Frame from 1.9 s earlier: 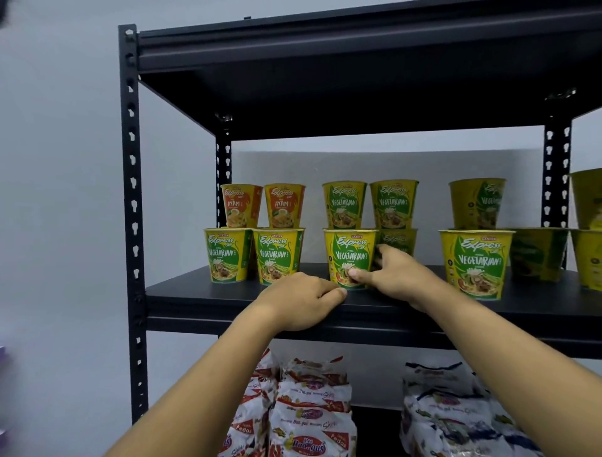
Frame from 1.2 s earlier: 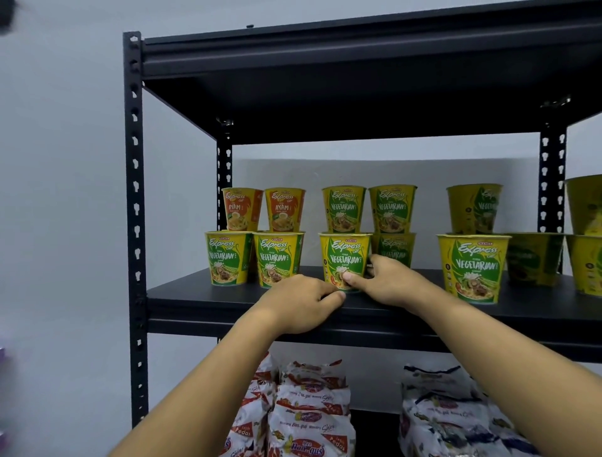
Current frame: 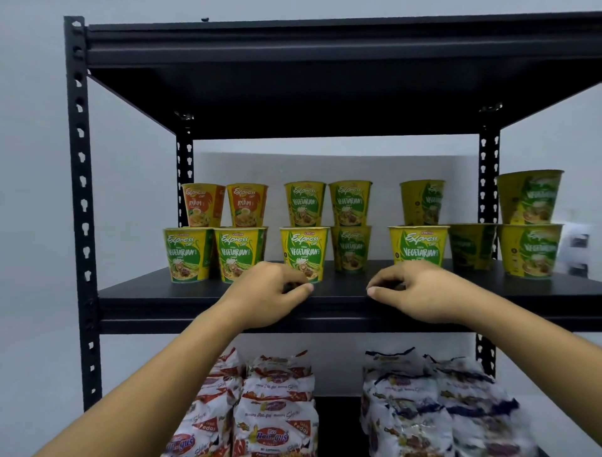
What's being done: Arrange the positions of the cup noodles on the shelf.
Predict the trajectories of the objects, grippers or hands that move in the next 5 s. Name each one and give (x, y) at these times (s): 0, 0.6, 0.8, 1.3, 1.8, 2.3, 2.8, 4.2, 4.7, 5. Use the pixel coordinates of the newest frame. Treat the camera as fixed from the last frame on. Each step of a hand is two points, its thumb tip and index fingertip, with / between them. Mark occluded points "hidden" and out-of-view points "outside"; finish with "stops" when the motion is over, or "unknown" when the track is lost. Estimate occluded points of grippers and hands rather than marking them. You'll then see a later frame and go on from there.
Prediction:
green and yellow vegetarian noodle cup: (419, 249) (419, 249) (419, 249) (409, 256) (380, 255) (364, 252) (361, 252) (369, 252) stops
left hand: (312, 283)/(310, 286) (384, 281)/(376, 278) (382, 281)/(375, 281) (381, 283)/(374, 282) (379, 282)/(361, 287) (379, 280)/(357, 294) (378, 278)/(360, 291) (464, 278)/(436, 275) (454, 245)/(405, 234) (455, 242)/(427, 234)
right hand: (366, 288)/(365, 291) (443, 284)/(448, 291) (441, 283)/(444, 277) (414, 272)/(416, 245) (384, 272)/(391, 251) (367, 270)/(370, 264) (364, 270)/(368, 271) (473, 276)/(460, 270) stops

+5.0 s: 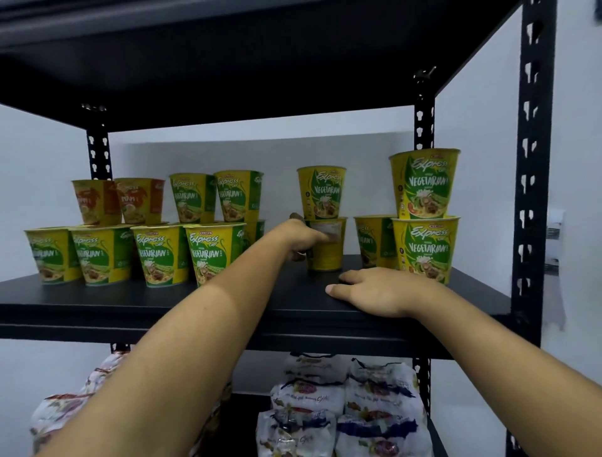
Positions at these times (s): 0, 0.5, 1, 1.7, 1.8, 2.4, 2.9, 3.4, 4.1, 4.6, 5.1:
green and yellow vegetarian noodle cup: (322, 192) (319, 191) (317, 187) (317, 187) (316, 186) (316, 188) (314, 186) (313, 187) (308, 186) stops
green and yellow vegetarian noodle cup: (325, 244) (323, 247) (319, 258) (319, 258) (318, 258) (317, 259) (317, 260) (315, 259) (310, 259) stops
left hand: (340, 238)/(316, 228) (337, 238)/(311, 227) (337, 247)/(306, 225) (325, 273)/(311, 238) (326, 274)/(310, 239) (330, 273)/(304, 242) (321, 276)/(306, 235) (324, 281)/(303, 234) (321, 280)/(303, 236) (317, 286)/(301, 239) (326, 284)/(299, 236)
right hand: (326, 282)/(337, 275) (325, 280)/(342, 271) (322, 293)/(332, 254) (312, 195)/(316, 189) (309, 202)/(317, 190) (303, 205)/(316, 191) (301, 207)/(316, 194) (304, 205)/(315, 195) (297, 205)/(311, 197) stops

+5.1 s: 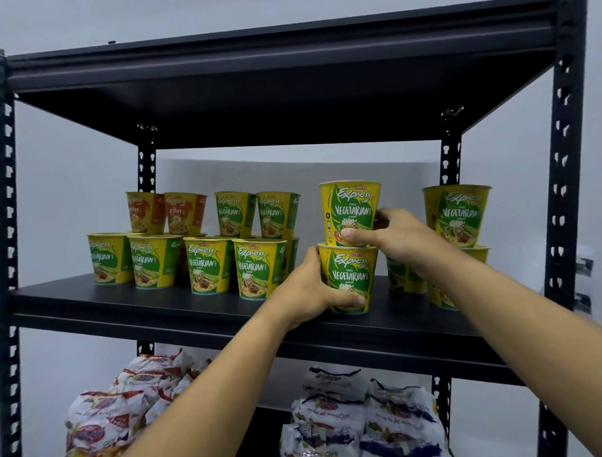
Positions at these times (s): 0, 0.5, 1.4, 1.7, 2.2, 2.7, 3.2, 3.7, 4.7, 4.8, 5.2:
green and yellow vegetarian noodle cup: (348, 278) (346, 278) (346, 277) (345, 277) (340, 269) (340, 264) (341, 252) stops
green and yellow vegetarian noodle cup: (405, 277) (405, 277) (405, 277) (405, 277) (405, 277) (405, 277) (405, 277) (405, 277) (405, 277) (405, 277) (415, 265)
green and yellow vegetarian noodle cup: (472, 256) (472, 256) (472, 256) (472, 256) (472, 256) (472, 256) (472, 256) (472, 256) (472, 256) (454, 277) (458, 278)
left hand: (367, 303)/(338, 256) (362, 300)/(340, 258) (362, 294)/(348, 262) (351, 303)/(340, 275) (346, 302)/(328, 297) (346, 302)/(328, 296) (346, 302)/(328, 295) (343, 303)/(337, 295) (400, 271)/(392, 248) (402, 262)/(393, 236) (398, 249)/(406, 243)
right hand: (341, 229)/(352, 222) (339, 229)/(352, 221) (341, 238)/(373, 222) (341, 275)/(359, 250) (339, 271)/(352, 260) (342, 268)/(357, 252) (339, 269)/(355, 271) (373, 305)/(372, 293) (433, 268)/(491, 232) (431, 274)/(490, 233) (444, 277)/(481, 238)

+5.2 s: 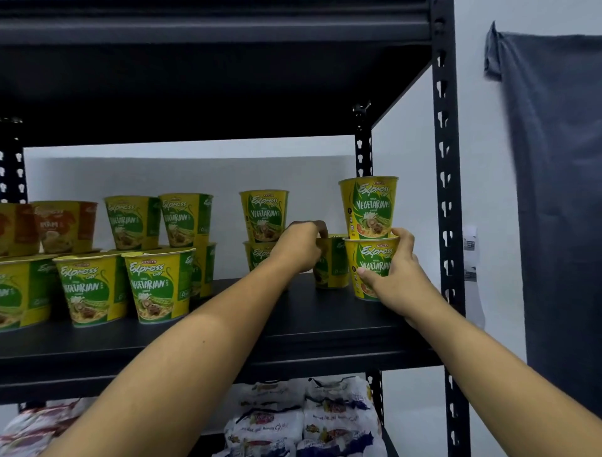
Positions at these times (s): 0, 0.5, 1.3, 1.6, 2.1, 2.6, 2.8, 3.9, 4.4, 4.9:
green and yellow vegetarian noodle cup: (331, 261) (323, 268) (310, 280) (309, 282) (296, 285) (256, 290) (254, 289) (292, 278) (306, 269) (314, 267)
green and yellow vegetarian noodle cup: (369, 207) (371, 207) (361, 208) (362, 207) (360, 208) (353, 208) (353, 208) (371, 205) (368, 205) (366, 206)
green and yellow vegetarian noodle cup: (373, 269) (375, 269) (367, 270) (366, 270) (364, 270) (358, 271) (358, 271) (375, 275) stops
left hand: (318, 245)/(325, 238) (306, 247)/(311, 242) (317, 291)/(280, 232) (325, 300)/(281, 240) (309, 298)/(275, 253) (272, 299)/(246, 260) (273, 297)/(246, 259) (318, 289)/(300, 257) (331, 281)/(321, 265) (338, 276)/(322, 263)
right hand: (361, 270)/(390, 228) (364, 268)/(394, 227) (354, 272)/(392, 227) (354, 275)/(390, 229) (355, 275)/(386, 231) (347, 278)/(378, 231) (347, 278)/(377, 231) (363, 283)/(405, 225) (358, 284)/(399, 224) (358, 284)/(403, 225)

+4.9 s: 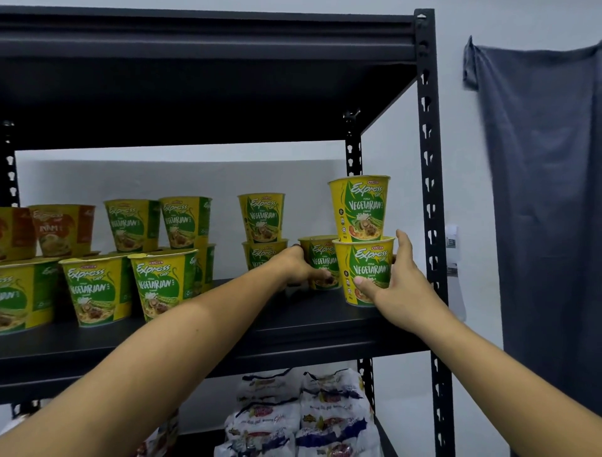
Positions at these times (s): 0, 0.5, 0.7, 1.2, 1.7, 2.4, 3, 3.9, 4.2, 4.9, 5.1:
green and yellow vegetarian noodle cup: (321, 263) (322, 261) (308, 245) stops
green and yellow vegetarian noodle cup: (359, 208) (358, 209) (353, 209) (303, 212) (294, 212) (344, 211) (331, 273) (333, 273) (334, 274) (331, 272) (330, 272)
green and yellow vegetarian noodle cup: (364, 272) (363, 272) (358, 273) (309, 277) (297, 278) (291, 276) (271, 276) (270, 276) (265, 277) stops
left hand: (333, 273)/(317, 261) (333, 271)/(315, 266) (326, 266)/(308, 258) (314, 265)/(294, 246) (309, 277)/(287, 249) (306, 290)/(285, 256) (286, 289)/(261, 257) (284, 290)/(254, 253) (273, 295)/(245, 255) (268, 293)/(245, 258) (269, 292)/(245, 257)
right hand: (353, 280)/(392, 226) (353, 280)/(391, 228) (350, 279)/(383, 232) (310, 296)/(320, 255) (299, 210)/(326, 196) (330, 219)/(354, 196) (320, 282)/(340, 253) (322, 298)/(340, 262) (322, 298)/(338, 263) (324, 297)/(337, 267) (324, 295)/(335, 272)

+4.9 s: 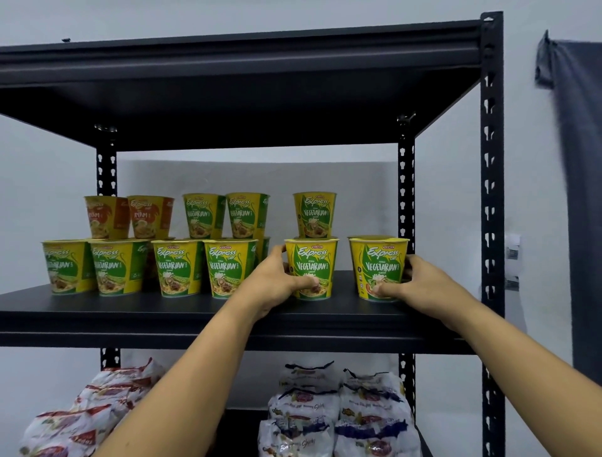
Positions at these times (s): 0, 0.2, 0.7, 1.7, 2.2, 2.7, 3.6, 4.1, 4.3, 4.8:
left hand: (320, 282)/(299, 249) (321, 282)/(299, 249) (320, 282)/(302, 252) (319, 278)/(302, 249) (307, 221)/(287, 208) (323, 219)/(300, 215) (334, 236)/(318, 240) (336, 235)/(319, 241) (335, 235)/(320, 240) (320, 214)/(294, 214)
right hand: (372, 291)/(386, 265) (373, 289)/(384, 269) (370, 290)/(384, 266) (369, 289)/(381, 265) (384, 214)/(383, 211) (354, 229)/(362, 225) (348, 240)/(367, 242) (349, 238)/(369, 242) (346, 237)/(363, 242) (351, 214)/(365, 207)

